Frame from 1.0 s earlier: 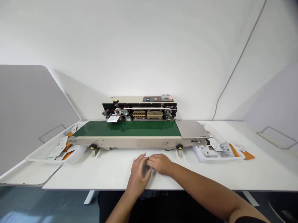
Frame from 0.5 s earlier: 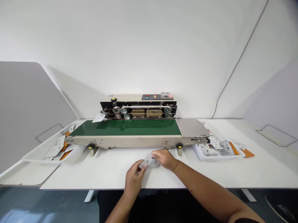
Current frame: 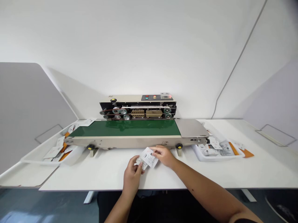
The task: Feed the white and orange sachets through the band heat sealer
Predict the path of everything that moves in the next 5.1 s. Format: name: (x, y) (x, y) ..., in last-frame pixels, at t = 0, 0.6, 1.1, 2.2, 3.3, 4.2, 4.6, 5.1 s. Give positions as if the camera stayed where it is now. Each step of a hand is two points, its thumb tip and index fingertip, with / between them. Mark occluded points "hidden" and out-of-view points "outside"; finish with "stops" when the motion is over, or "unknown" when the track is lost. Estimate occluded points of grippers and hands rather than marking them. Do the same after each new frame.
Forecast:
white printed sachet: (149, 157) (153, 152) (179, 119) (167, 117) (137, 118) stops
white printed sachet: (142, 163) (142, 158) (144, 157) (146, 159) (152, 173) (174, 123) (172, 116) (164, 118)
left hand: (142, 162)/(139, 157) (137, 160)/(135, 158) (139, 162)/(139, 160) (138, 164)/(139, 162) (148, 177)/(152, 171) (136, 179)/(139, 165) (136, 180)/(140, 167) (136, 179)/(140, 168)
right hand: (152, 154)/(148, 149) (156, 147)/(151, 143) (181, 117)/(181, 114) (172, 113)/(175, 114) (154, 168)/(150, 157) (178, 125)/(177, 119) (175, 118)/(177, 116) (172, 117)/(174, 117)

